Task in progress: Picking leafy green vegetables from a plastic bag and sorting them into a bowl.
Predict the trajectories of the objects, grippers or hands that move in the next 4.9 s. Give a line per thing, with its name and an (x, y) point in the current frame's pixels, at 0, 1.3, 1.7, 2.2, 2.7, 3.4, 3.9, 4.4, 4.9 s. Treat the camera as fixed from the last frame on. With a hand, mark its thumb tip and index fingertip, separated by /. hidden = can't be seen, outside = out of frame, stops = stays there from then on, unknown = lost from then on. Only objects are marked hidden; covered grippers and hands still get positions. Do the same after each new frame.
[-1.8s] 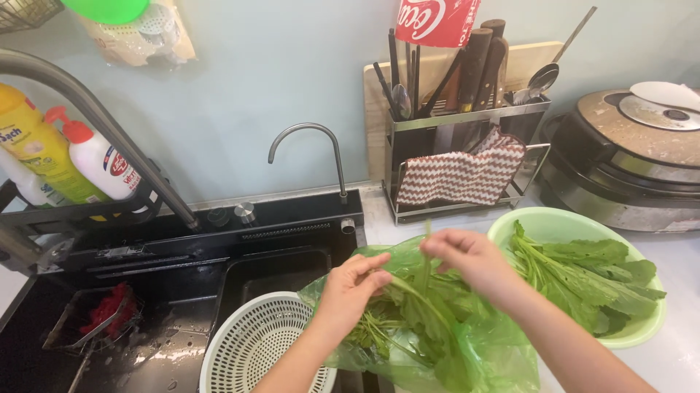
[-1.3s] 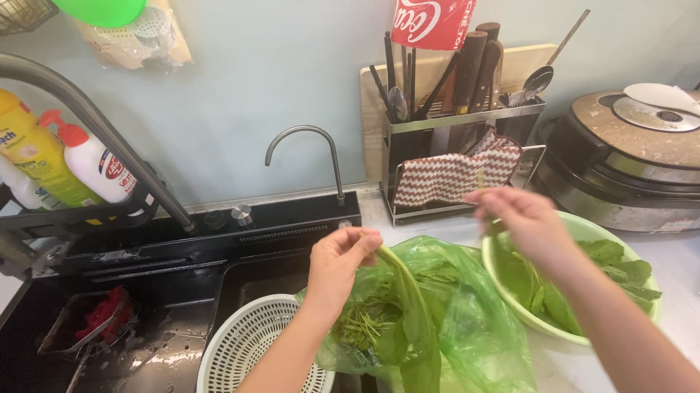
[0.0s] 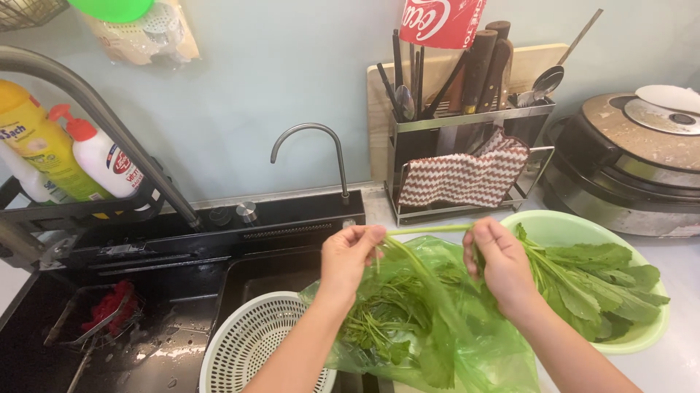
leafy green stalk: (433, 289) (437, 293) (439, 293) (427, 300) (415, 303) (449, 275) (431, 272) (660, 225) (589, 260)
left hand: (382, 229)/(379, 230) (370, 218)/(376, 222) (364, 223)/(373, 224) (358, 221)/(368, 226) (356, 229)/(363, 236) (382, 223)/(390, 221) (394, 214)/(404, 212) (411, 266)/(419, 266) (387, 310)/(386, 319)
right hand: (478, 222)/(462, 242) (421, 253)/(417, 278) (436, 278)/(427, 287) (430, 300)/(420, 314) (450, 295)/(446, 296) (469, 205)/(459, 212) (425, 232)/(418, 246) (582, 177)/(608, 187) (473, 265)/(463, 248)

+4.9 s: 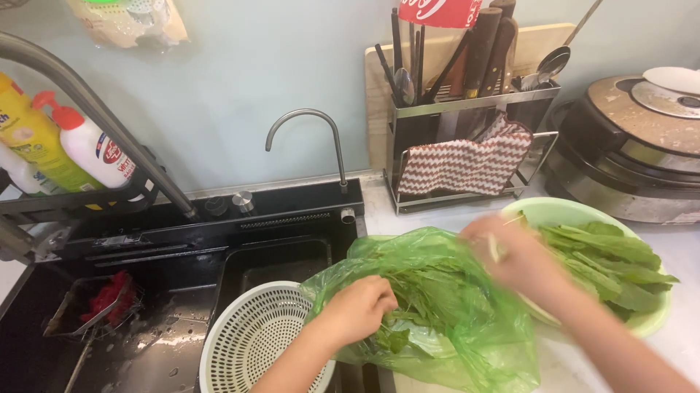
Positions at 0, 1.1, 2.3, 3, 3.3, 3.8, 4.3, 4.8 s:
small leafy green stalk: hidden (417, 301) (473, 260) hidden hidden hidden hidden hidden
small leafy green stalk: hidden hidden hidden hidden (398, 295) (420, 294) (410, 292) (471, 267)
left hand: (388, 301)/(387, 310) (393, 279)/(393, 279) (420, 217)/(424, 219) (381, 259)/(391, 252) (374, 291)/(383, 290) (407, 275)/(398, 269) (391, 263)/(394, 262) (420, 230)/(422, 232)
right hand: (476, 254)/(465, 237) (441, 309)/(432, 294) (463, 198)/(444, 210) (404, 309)/(406, 309) (401, 315)/(405, 320) (435, 299)/(430, 299) (432, 296)/(424, 292) (482, 214)/(473, 218)

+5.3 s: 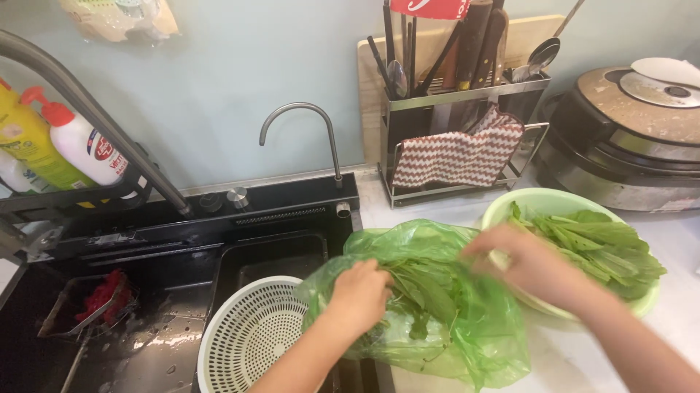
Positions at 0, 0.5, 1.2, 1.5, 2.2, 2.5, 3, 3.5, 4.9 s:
green plastic bag: (420, 302) (410, 292) (427, 290) (427, 280) (412, 273) (416, 284) stops
small leafy green stalk: hidden hidden hidden hidden hidden (413, 274) (411, 284) (428, 266) hidden
left hand: (386, 290)/(387, 287) (354, 266)/(377, 243) (372, 285)/(397, 242) (384, 293)/(391, 238) (376, 248)/(385, 221) (393, 254)/(397, 238) (392, 258)/(399, 249) (415, 208)/(409, 197) (388, 322)/(386, 322)
right hand: (474, 270)/(464, 263) (403, 298)/(401, 290) (479, 318)/(476, 298) (481, 292)/(477, 283) (412, 268)/(418, 265) (418, 250)/(419, 247) (415, 258)/(417, 260) (414, 220)/(400, 230) (385, 276)/(384, 254)

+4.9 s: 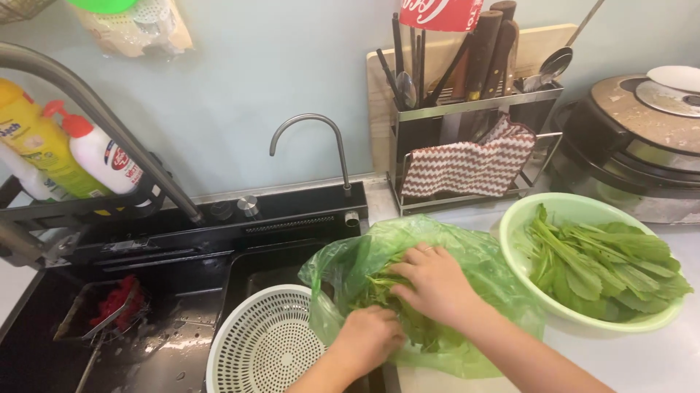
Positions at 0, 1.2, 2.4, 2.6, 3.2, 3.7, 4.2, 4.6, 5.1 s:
leafy green stalk: (405, 300) (417, 269) (446, 281) (451, 275) (443, 261) (613, 269) (603, 243) stops
left hand: (397, 337)/(395, 336) (384, 233)/(381, 231) (405, 223)/(399, 231) (395, 224)/(393, 232) (406, 203)/(407, 197) (428, 331)/(427, 306) (376, 267)/(388, 251) (362, 259)/(378, 232) (403, 247)/(402, 239)
right hand: (395, 289)/(393, 266) (449, 287)/(438, 265) (419, 231)/(408, 232) (435, 210)/(422, 214) (421, 205)/(409, 220) (574, 211)/(580, 214) (489, 222)/(482, 213) (405, 261)/(406, 250) (421, 252)/(416, 242)

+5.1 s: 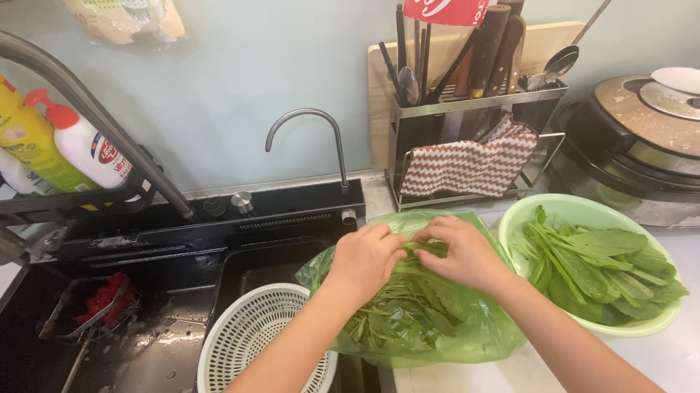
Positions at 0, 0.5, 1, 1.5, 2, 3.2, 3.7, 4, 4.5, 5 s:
leafy green stalk: (421, 251) (425, 241) (441, 250) (449, 248) (441, 251) (436, 238) (447, 266) (440, 272) (441, 278) (431, 281)
left hand: (403, 249)/(401, 240) (378, 213)/(374, 217) (388, 223)/(394, 221) (379, 239)/(386, 233) (411, 235)/(416, 221) (439, 155)/(437, 146) (417, 191)/(415, 184) (412, 195)/(416, 189) (404, 194)/(412, 191) (398, 191)/(411, 189)
right hand: (420, 253)/(415, 243) (435, 288)/(437, 229) (447, 237)/(431, 231) (462, 235)/(446, 227) (431, 238)/(428, 230) (434, 167)/(430, 167) (424, 211)/(420, 201) (420, 218)/(421, 223) (428, 204)/(415, 211) (416, 213)/(406, 214)

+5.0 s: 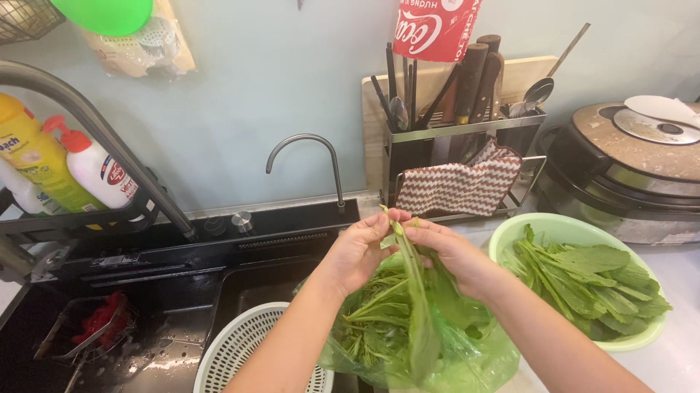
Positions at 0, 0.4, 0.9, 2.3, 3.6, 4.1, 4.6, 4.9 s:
leafy green stalk: (420, 295) (426, 296) (552, 235) (591, 278) stops
leafy green stalk: hidden hidden hidden (437, 295) (405, 279) (423, 279) (428, 274) (439, 244)
left hand: (389, 211)/(401, 209) (394, 215)/(399, 208) (382, 223)/(389, 219) (413, 239)/(392, 237) (391, 226)/(396, 219) (393, 218)/(399, 216) (394, 201)/(398, 193) (384, 200)/(387, 190)
right hand: (406, 231)/(397, 232) (409, 240)/(396, 244) (542, 161)/(530, 164) (414, 259)/(413, 250) (403, 246)/(398, 245) (426, 210)/(418, 220) (408, 214)/(410, 226) (470, 167)/(460, 176)

